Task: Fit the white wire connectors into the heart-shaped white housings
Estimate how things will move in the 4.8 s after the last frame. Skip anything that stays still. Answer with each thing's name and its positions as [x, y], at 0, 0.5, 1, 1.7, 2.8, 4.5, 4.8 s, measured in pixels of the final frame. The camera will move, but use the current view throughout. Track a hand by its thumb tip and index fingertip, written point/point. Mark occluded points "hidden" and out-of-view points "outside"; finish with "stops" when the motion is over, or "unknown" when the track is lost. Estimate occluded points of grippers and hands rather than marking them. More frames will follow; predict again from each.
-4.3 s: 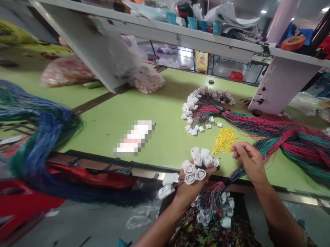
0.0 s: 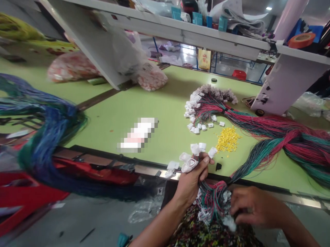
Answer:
bunch of white heart-shaped connector housings on wires: [192, 161] [197, 165] [199, 169] [196, 162] [196, 171] [199, 176] [199, 171]
left hand: [211, 157]/[208, 157] [217, 163]/[215, 164] [216, 165]/[214, 161] [214, 163]/[214, 163] [215, 172]/[212, 164] [220, 175]/[215, 168] [223, 172]/[218, 168]
right hand: [233, 218]/[229, 215] [222, 166]/[220, 158] [232, 153]/[231, 154] [229, 156]/[231, 162] [227, 167]/[219, 167] [221, 170]/[223, 168] [223, 172]/[221, 165]

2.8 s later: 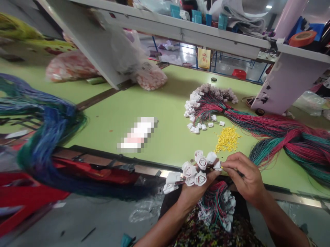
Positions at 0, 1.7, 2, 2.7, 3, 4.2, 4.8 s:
bunch of white heart-shaped connector housings on wires: [196, 171] [199, 176] [199, 171] [199, 166] [194, 165] [195, 162] [200, 165]
left hand: [216, 171]/[213, 164] [221, 174]/[216, 168] [223, 172]/[219, 168] [216, 166]/[221, 177] [211, 161]/[214, 160] [215, 164]/[215, 163] [219, 170]/[219, 168]
right hand: [227, 167]/[219, 167] [222, 170]/[223, 167] [223, 172]/[222, 165] [226, 165]/[223, 155] [225, 162]/[223, 152] [222, 168]/[217, 163] [232, 165]/[228, 160]

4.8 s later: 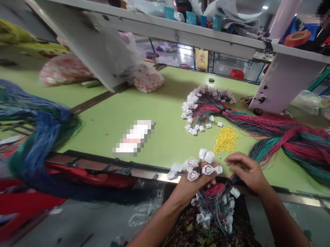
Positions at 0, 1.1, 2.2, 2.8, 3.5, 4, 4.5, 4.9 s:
left hand: [216, 172]/[218, 169] [216, 163]/[215, 161] [216, 163]/[214, 160] [217, 172]/[213, 163] [219, 173]/[216, 168] [215, 163]/[217, 162] [219, 170]/[215, 161] [221, 181]/[215, 180]
right hand: [230, 166]/[226, 161] [231, 154]/[231, 155] [221, 162]/[218, 162] [224, 169]/[216, 167] [220, 168]/[221, 166] [236, 211]/[233, 213] [216, 169]/[215, 164] [225, 182]/[220, 176]

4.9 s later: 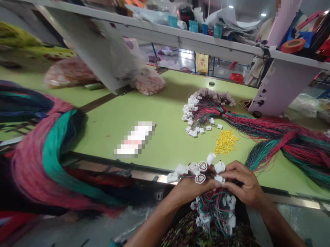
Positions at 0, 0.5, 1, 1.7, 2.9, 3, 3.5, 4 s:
bunch of white heart-shaped connector housings on wires: [197, 171] [196, 164] [196, 164] [195, 165] [194, 171] [195, 171] [195, 170] [191, 164]
left hand: [221, 183]/[216, 182] [218, 165]/[215, 165] [219, 166]/[215, 165] [217, 165]/[213, 167] [219, 175]/[215, 168] [220, 175]/[215, 168] [220, 172]/[217, 165] [210, 157]/[214, 160]
right hand: [225, 184]/[220, 177] [232, 157]/[229, 158] [230, 157]/[229, 159] [229, 158]/[227, 161] [220, 170]/[221, 169] [220, 169]/[222, 170] [219, 173]/[222, 166] [229, 183]/[231, 175]

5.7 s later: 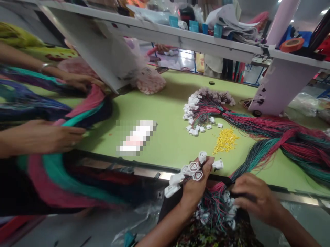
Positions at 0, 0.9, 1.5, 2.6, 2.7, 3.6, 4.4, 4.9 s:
bunch of white heart-shaped connector housings on wires: [191, 172] [192, 172] [183, 174] hidden hidden [189, 178] [188, 174] [185, 174]
left hand: [213, 160]/[212, 162] [219, 179]/[221, 175] [207, 167]/[207, 161] unknown
right hand: [231, 202]/[230, 196] [221, 177]/[217, 171] [219, 154]/[216, 156] [220, 165]/[214, 166] [220, 165]/[214, 166] [215, 167]/[216, 164] [226, 177]/[225, 176] [219, 168]/[217, 158]

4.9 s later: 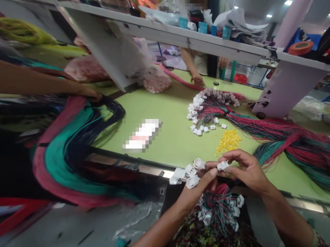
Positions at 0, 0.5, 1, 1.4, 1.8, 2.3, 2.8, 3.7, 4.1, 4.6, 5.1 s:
bunch of white heart-shaped connector housings on wires: [190, 174] [189, 173] [187, 171] [187, 169] [188, 170] [186, 178] [186, 182] [190, 184] [186, 168] [188, 169] [190, 170]
left hand: [219, 168]/[224, 170] [218, 176]/[220, 170] [216, 169]/[217, 167] [215, 164]/[214, 162] [217, 169]/[215, 164] [216, 174]/[216, 166] [216, 174]/[217, 167] [224, 177]/[226, 171] [214, 159]/[218, 159] unknown
right hand: [223, 169]/[222, 159] [230, 154]/[227, 154] [222, 153]/[220, 156] [224, 158]/[221, 160] [225, 164]/[221, 165] [226, 170]/[220, 169] [223, 170]/[221, 171] [228, 179]/[224, 171] [239, 201]/[232, 205] [233, 196]/[233, 195] [221, 174]/[220, 171]

